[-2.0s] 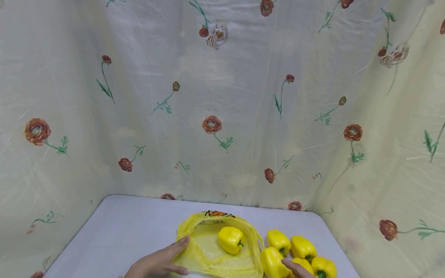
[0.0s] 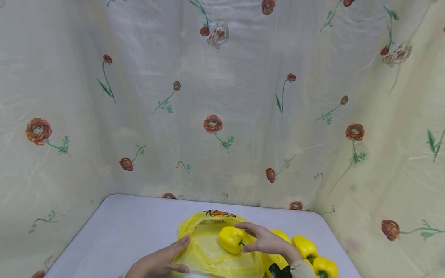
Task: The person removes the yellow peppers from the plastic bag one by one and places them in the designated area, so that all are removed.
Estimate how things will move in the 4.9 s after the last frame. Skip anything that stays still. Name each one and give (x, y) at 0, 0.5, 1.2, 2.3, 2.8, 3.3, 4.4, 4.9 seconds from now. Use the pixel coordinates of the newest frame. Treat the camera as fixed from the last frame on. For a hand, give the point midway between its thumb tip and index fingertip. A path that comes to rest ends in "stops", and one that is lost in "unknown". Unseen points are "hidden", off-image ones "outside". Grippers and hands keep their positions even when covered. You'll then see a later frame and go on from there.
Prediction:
right hand: (241, 230) (238, 227) (234, 227) (232, 229) stops

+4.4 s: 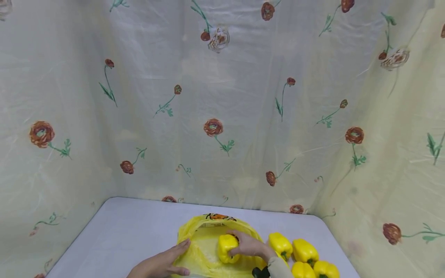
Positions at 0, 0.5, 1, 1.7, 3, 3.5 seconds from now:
yellow bell pepper: (229, 249) (230, 247) (231, 249) (245, 244) (301, 240) (315, 241)
right hand: (231, 236) (231, 235) (232, 236) (245, 231) (300, 226) (312, 227)

